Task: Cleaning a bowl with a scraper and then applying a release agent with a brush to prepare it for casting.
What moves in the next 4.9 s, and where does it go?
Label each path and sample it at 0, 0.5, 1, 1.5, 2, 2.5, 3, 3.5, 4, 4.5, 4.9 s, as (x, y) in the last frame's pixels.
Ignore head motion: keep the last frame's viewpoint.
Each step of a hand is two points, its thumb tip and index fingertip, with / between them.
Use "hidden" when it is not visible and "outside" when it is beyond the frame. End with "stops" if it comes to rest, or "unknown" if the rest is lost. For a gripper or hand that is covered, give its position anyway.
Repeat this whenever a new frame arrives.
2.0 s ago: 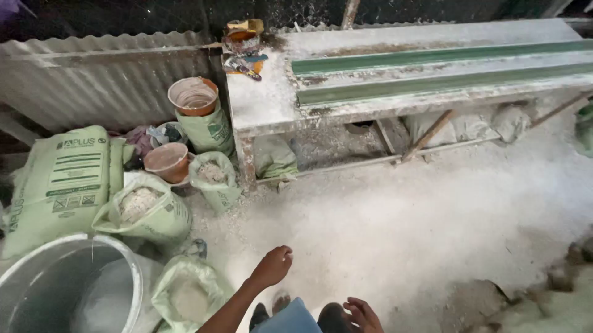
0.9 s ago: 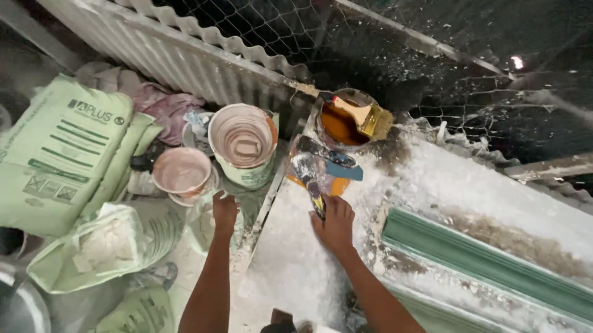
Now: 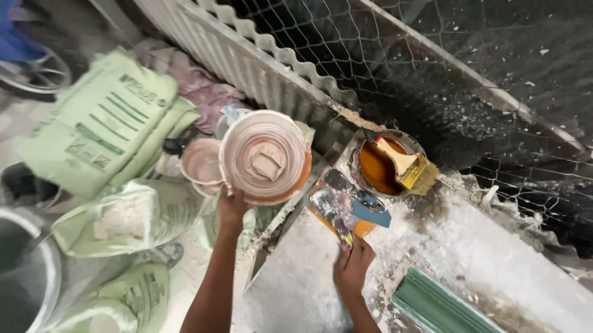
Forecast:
orange plastic mixing bowl: (265, 158) (199, 314) outside outside outside outside outside outside outside outside outside
small plaster-coated scoop: (266, 164) (211, 293) outside (342, 301) outside stops
purple-and-yellow-handled scraper: (334, 217) (334, 217) (334, 217) (334, 217) (334, 217) (334, 217) (334, 217) (334, 217) (305, 191) (335, 216) (213, 273)
left hand: (241, 192)/(235, 181) (194, 328)/(164, 304) outside (175, 292)/(159, 264) (209, 254)/(215, 229) (228, 299)/(237, 261) (169, 229)/(160, 202) (217, 296)/(228, 255) (183, 291)/(173, 257) (159, 306)/(138, 268) (226, 291)/(224, 265)
right hand: (343, 247)/(352, 232) (299, 288)/(303, 259) (244, 315)/(240, 277) (348, 258)/(383, 246) (332, 311)/(354, 286) (282, 294)/(296, 259) (280, 259)/(307, 219) (293, 283)/(318, 253) (302, 205)/(310, 188) (331, 256)/(337, 229) (286, 303)/(294, 282)

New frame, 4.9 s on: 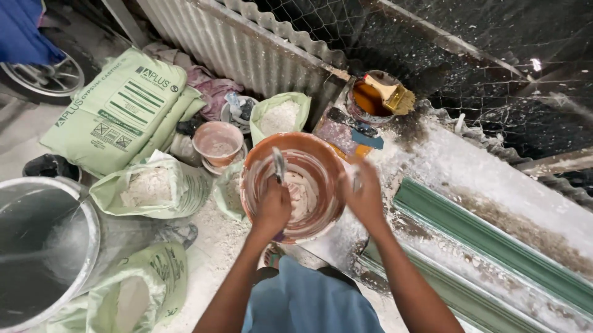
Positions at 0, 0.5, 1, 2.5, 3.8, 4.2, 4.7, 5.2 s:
orange plastic mixing bowl: (296, 188) (270, 200) (283, 203) (283, 178) (296, 180) (302, 182) (301, 183) (306, 191)
purple-and-yellow-handled scraper: (279, 180) (278, 200) (260, 186) (291, 224) (311, 243) (333, 232) (346, 209) (322, 250)
left hand: (291, 190)/(283, 179) (284, 195)/(286, 193) (269, 189)/(267, 185) (294, 231)/(290, 231) (311, 220)/(314, 226) (329, 226)/(327, 232) (346, 205)/(343, 215) (340, 240)/(332, 243)
right hand: (342, 173)/(346, 159) (311, 212)/(312, 181) (324, 201)/(316, 169) (304, 160)/(286, 129) (324, 172)/(315, 140) (328, 166)/(328, 145) (340, 162)/(335, 152) (331, 161)/(325, 151)

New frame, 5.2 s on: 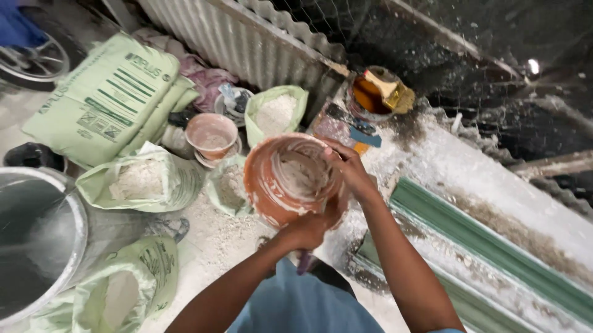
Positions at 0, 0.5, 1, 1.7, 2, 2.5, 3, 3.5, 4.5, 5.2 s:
orange plastic mixing bowl: (296, 182) (283, 193) (273, 196) (262, 194) (274, 195) (265, 198) (261, 201) (250, 201) (237, 208) (241, 202)
purple-and-yellow-handled scraper: (310, 240) (285, 225) (285, 245) (291, 179) (259, 206) (262, 197) (256, 194) (203, 179) (203, 248) (269, 253)
left hand: (329, 232)/(321, 235) (297, 219)/(289, 223) (300, 222)/(288, 219) (286, 177)/(293, 177) (269, 188)/(267, 194) (274, 177)/(269, 182) (254, 173)/(256, 176) (208, 182)/(208, 187) (211, 222)/(207, 228) (279, 234)/(275, 241)
right hand: (322, 153)/(315, 143) (299, 147)/(292, 142) (301, 153)/(296, 129) (293, 152)/(281, 144) (304, 143)/(293, 140) (281, 146)/(270, 142) (273, 152)/(262, 147) (254, 157)/(244, 149) (223, 165)/(215, 158) (243, 160)/(234, 153)

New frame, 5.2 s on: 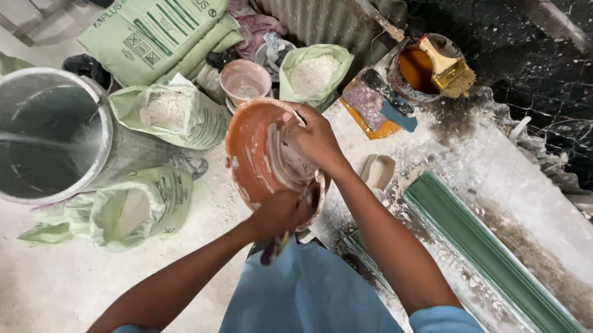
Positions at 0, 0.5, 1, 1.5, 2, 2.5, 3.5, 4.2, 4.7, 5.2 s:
orange plastic mixing bowl: (276, 165) (284, 166) (286, 156) (286, 154) (284, 166) (281, 171) (292, 169) (308, 171) (309, 168) (309, 164)
purple-and-yellow-handled scraper: (292, 222) (252, 181) (281, 229) (275, 218) (276, 178) (308, 207) (309, 200) (321, 197) (314, 195) (306, 192)
left hand: (306, 207)/(300, 212) (273, 189)/(270, 196) (295, 216)/(294, 213) (284, 216)/(288, 206) (290, 178)/(292, 176) (322, 187)/(316, 189) (303, 211)/(302, 209) (335, 171)/(331, 168) (322, 158)/(316, 165) (321, 184)/(317, 176)
right hand: (289, 121)/(281, 111) (294, 118)/(285, 111) (311, 110)/(304, 101) (311, 107)/(300, 98) (296, 124)/(286, 115) (289, 131)/(278, 122) (305, 123)/(292, 115) (293, 133)/(290, 130) (285, 129)/(284, 131) (296, 119)/(291, 121)

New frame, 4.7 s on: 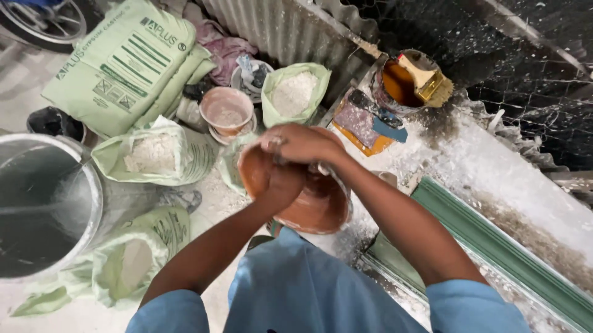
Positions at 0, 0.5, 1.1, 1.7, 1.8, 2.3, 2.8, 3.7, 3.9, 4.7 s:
orange plastic mixing bowl: (296, 181) (295, 178) (296, 174) (295, 174) (295, 174) (297, 170) (297, 174) (300, 153) (308, 161) (318, 183)
purple-and-yellow-handled scraper: (303, 204) (295, 204) (276, 196) (278, 190) (255, 156) (270, 173) (252, 153) hidden hidden (338, 194)
left hand: (305, 167)/(300, 174) (309, 193)/(303, 185) (288, 187)/(284, 192) (301, 180)/(294, 176) (289, 150)/(285, 132) (288, 161)/(282, 152) (285, 144)/(282, 129) (289, 175)/(288, 182) (329, 171)/(326, 172) (350, 167)/(348, 165)
right hand: (265, 147)/(264, 149) (274, 137)/(270, 138) (289, 120)/(282, 120) (287, 120)/(279, 118) (287, 121)/(280, 119) (290, 119)/(283, 115) (291, 122)/(283, 117) (342, 120)/(339, 108) (357, 155)/(372, 129) (332, 152)/(325, 139)

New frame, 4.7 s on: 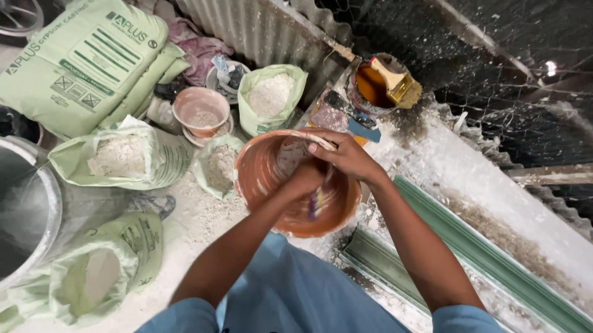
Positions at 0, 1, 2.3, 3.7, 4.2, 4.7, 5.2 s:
orange plastic mixing bowl: (297, 183) (301, 186) (296, 190) (289, 191) stops
purple-and-yellow-handled scraper: (317, 194) (305, 193) (275, 198) (284, 214) (280, 202) (263, 204) hidden
left hand: (328, 168)/(326, 166) (309, 201)/(301, 197) (293, 190)/(291, 180) (311, 194)/(302, 196) (297, 198)/(296, 202) (281, 194)/(279, 200) (298, 178)/(296, 179)
right hand: (310, 152)/(303, 140) (305, 154)/(297, 143) (278, 161)/(272, 151) (271, 164)/(267, 153) (280, 156)/(277, 145) (287, 153)/(284, 143) (286, 156)/(281, 146)

